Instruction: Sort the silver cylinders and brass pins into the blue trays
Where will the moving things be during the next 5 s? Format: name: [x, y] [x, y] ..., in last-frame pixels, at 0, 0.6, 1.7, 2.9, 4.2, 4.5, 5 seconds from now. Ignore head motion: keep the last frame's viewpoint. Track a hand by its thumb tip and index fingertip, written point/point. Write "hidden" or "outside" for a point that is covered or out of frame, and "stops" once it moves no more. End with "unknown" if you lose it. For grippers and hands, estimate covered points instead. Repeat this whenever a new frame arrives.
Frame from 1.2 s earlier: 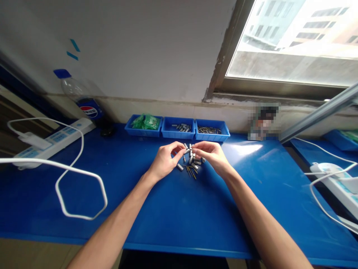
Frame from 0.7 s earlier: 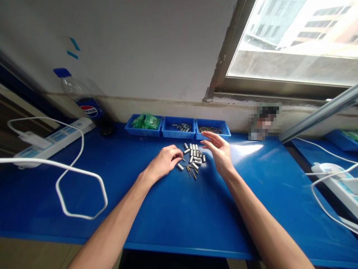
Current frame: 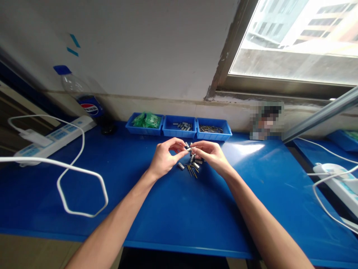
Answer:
bunch of brass pins: [192, 171] [193, 173] hidden [181, 157] [182, 161] [180, 158] [178, 154]
left hand: [190, 152]/[186, 148] [194, 169]/[193, 163] [185, 159]/[187, 160] [177, 154]/[180, 155] [180, 158]/[181, 156] [179, 157]/[179, 158] [176, 153]/[178, 152]
right hand: [193, 150]/[191, 148] [206, 139]/[209, 128] [205, 140]/[204, 133] [206, 137]/[209, 128] [205, 139]/[206, 132] [207, 138]/[208, 131] [204, 140]/[202, 136]

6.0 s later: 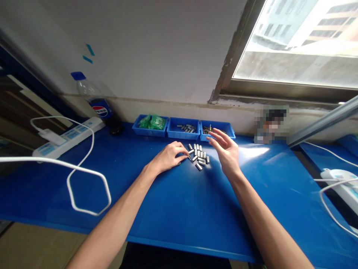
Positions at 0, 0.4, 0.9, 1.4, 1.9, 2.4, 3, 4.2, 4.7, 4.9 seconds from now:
silver cylinder: [178, 163] [178, 163] [178, 163] hidden hidden hidden hidden [190, 152] stops
left hand: [187, 157]/[189, 157] [187, 157]/[186, 158] [189, 152]/[186, 150] [189, 154]/[191, 149] [185, 156]/[185, 158] [189, 151]/[187, 150] [179, 162]/[181, 160] [188, 155]/[191, 153] stops
right hand: [210, 140]/[212, 132] [210, 140]/[211, 133] [195, 153]/[194, 149] [199, 149]/[198, 147] [212, 142]/[212, 135] [198, 150]/[196, 146] [212, 141]/[216, 131] [215, 139]/[217, 130] unknown

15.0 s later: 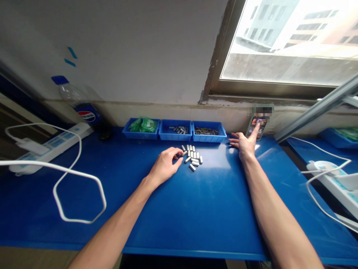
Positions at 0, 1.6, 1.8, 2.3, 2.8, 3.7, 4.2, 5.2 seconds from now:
smartphone: [258, 123] [258, 123] [259, 123] [258, 124] [258, 124] [251, 130] stops
right hand: [237, 135]/[257, 127] [245, 132]/[278, 118] [246, 129]/[273, 117] unknown

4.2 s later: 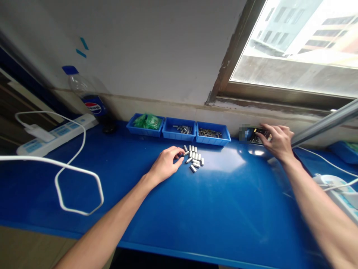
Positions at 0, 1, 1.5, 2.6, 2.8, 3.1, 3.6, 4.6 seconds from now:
right hand: [257, 134]/[261, 126] [254, 142]/[253, 130] [254, 142]/[256, 129] [255, 142]/[255, 129] [254, 142]/[256, 129] [255, 141]/[258, 128] [251, 139]/[252, 126] [251, 137]/[255, 126]

